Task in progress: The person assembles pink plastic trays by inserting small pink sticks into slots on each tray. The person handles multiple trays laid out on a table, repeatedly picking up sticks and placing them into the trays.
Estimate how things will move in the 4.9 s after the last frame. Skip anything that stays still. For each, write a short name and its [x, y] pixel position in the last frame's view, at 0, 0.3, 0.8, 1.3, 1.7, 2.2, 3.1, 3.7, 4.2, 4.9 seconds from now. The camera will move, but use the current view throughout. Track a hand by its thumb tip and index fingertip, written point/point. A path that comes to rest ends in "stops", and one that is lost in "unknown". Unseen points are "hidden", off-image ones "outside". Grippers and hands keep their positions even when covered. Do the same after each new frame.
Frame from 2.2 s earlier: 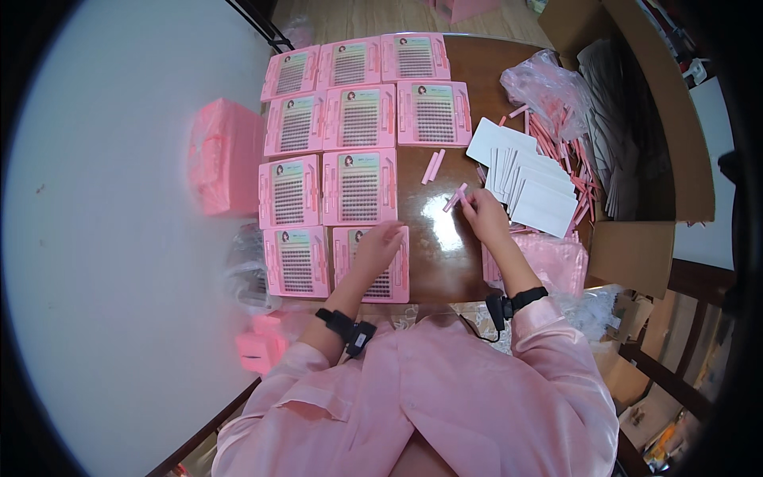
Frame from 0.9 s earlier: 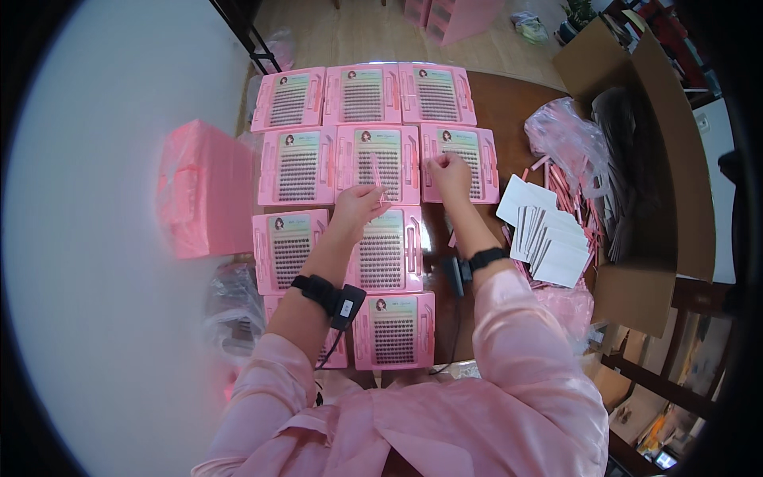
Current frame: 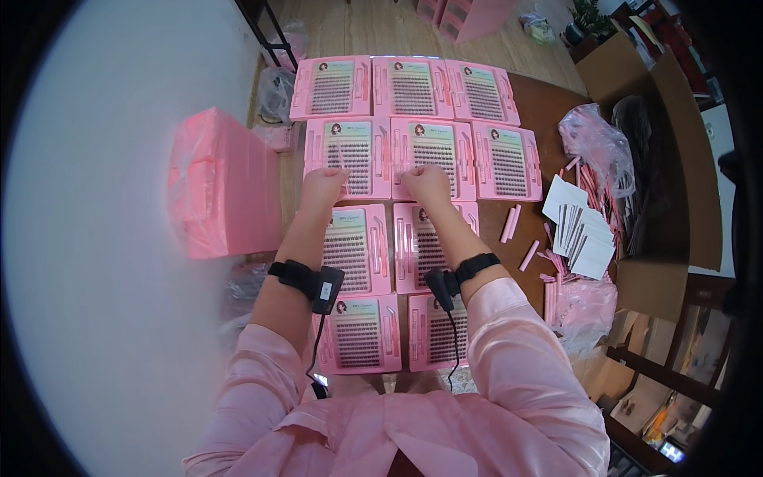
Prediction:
small pink stick: [342, 160] [350, 156] [336, 164] [282, 148] [297, 119] [306, 88] hidden hidden hidden hidden
small pink stick: hidden [355, 188] [333, 195] [317, 175] [312, 177] [311, 171] hidden hidden hidden hidden
left hand: [348, 170]/[347, 173] [353, 170]/[358, 170] [335, 181]/[339, 183] [286, 149]/[287, 154] [301, 110]/[298, 114] [311, 86]/[302, 86] [233, 299]/[236, 302] [259, 351]/[260, 344] [257, 380]/[256, 369] [366, 284]/[377, 268]
right hand: [402, 175]/[410, 184] [365, 186]/[365, 195] [334, 192]/[335, 202] [321, 182]/[327, 188] [317, 182]/[325, 188] [326, 201]/[335, 209] [526, 282]/[523, 292] [598, 303]/[591, 307] [551, 263]/[551, 262] [399, 241]/[385, 248]

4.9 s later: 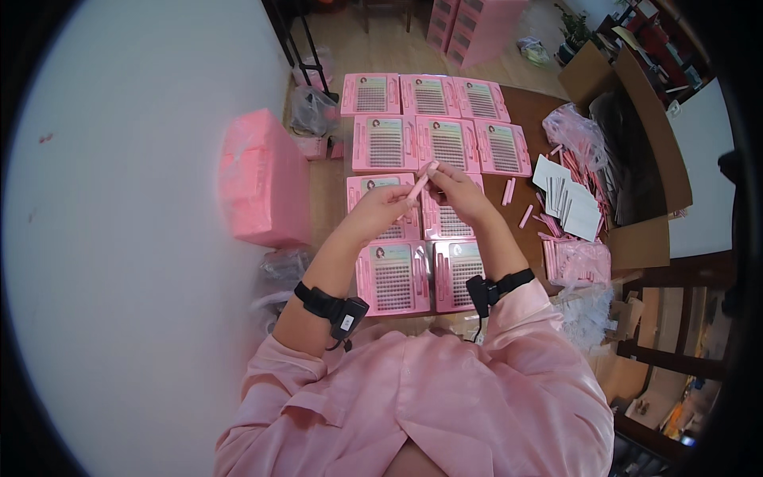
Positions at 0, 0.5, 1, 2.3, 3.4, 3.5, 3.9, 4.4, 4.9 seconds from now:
stack of white cards: [568, 198] [568, 198] [568, 198] [568, 198] [568, 198] [575, 185] [588, 192] [570, 183] [570, 183]
clear plastic cover: hidden hidden hidden hidden hidden hidden [595, 189] [523, 266] [468, 273]
small pink stick: [422, 182] [372, 156] [361, 138] hidden hidden hidden hidden hidden hidden
left hand: [411, 199]/[416, 196] [375, 169]/[379, 169] [363, 141]/[355, 143] [282, 332]/[283, 331] [322, 394]/[320, 387] [322, 390]/[321, 383] [457, 267]/[453, 259] [469, 275]/[461, 256] [436, 291]/[425, 289]
right hand: [431, 170]/[422, 177] [369, 182]/[376, 179] [359, 159]/[364, 151] [555, 244]/[552, 244] [553, 215]/[553, 200] [561, 209]/[560, 201] [601, 204]/[591, 193] [527, 268]/[520, 254] [478, 285]/[483, 280]

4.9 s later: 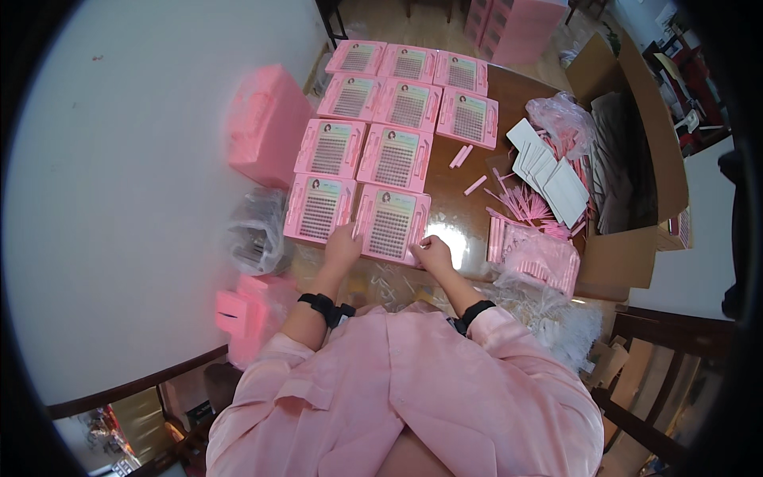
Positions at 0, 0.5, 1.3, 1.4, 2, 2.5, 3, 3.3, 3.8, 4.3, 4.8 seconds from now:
clear plastic cover: hidden hidden [503, 168] [500, 168] [463, 224] [332, 211] [333, 213] [336, 213] [484, 207] [368, 215] [329, 212]
left hand: [360, 235]/[353, 231] [373, 235]/[365, 238] [354, 239]/[343, 241] [340, 242]/[332, 244] [307, 218]/[309, 222] [281, 187]/[298, 193] [303, 214]/[305, 206] [302, 209]/[306, 210] [329, 194]/[325, 194] [291, 184]/[303, 191] [301, 213]/[301, 197]
right hand: [411, 247]/[422, 246] [430, 245]/[440, 253] [509, 183]/[506, 179] [503, 184]/[494, 181] [473, 226]/[466, 220] [362, 208]/[354, 187] [359, 219]/[357, 198] [366, 209]/[377, 188] [505, 233]/[530, 231] [400, 225]/[409, 208] [357, 220]/[367, 223]

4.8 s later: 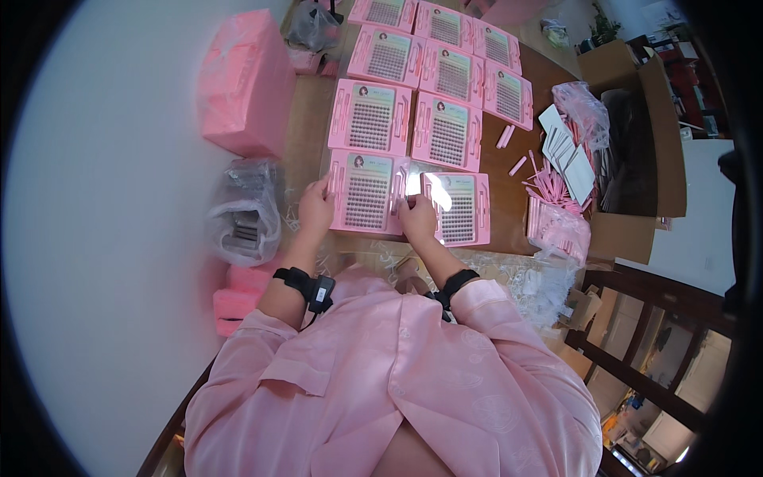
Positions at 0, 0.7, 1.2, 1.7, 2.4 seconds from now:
pink eyelash tray: [367, 192] [429, 207] [446, 210] [529, 289] [587, 235]
clear plastic cover: [367, 192] [429, 206] [445, 209] [528, 288] [586, 234]
left hand: [331, 195]/[328, 176] [395, 210]/[389, 199] [419, 217]/[411, 206] [514, 271]/[514, 260] [411, 287]/[403, 288]
right hand: [402, 201]/[410, 202] [463, 210]/[466, 208] [471, 215]/[472, 218] [533, 309]/[534, 293] [597, 246]/[601, 237]

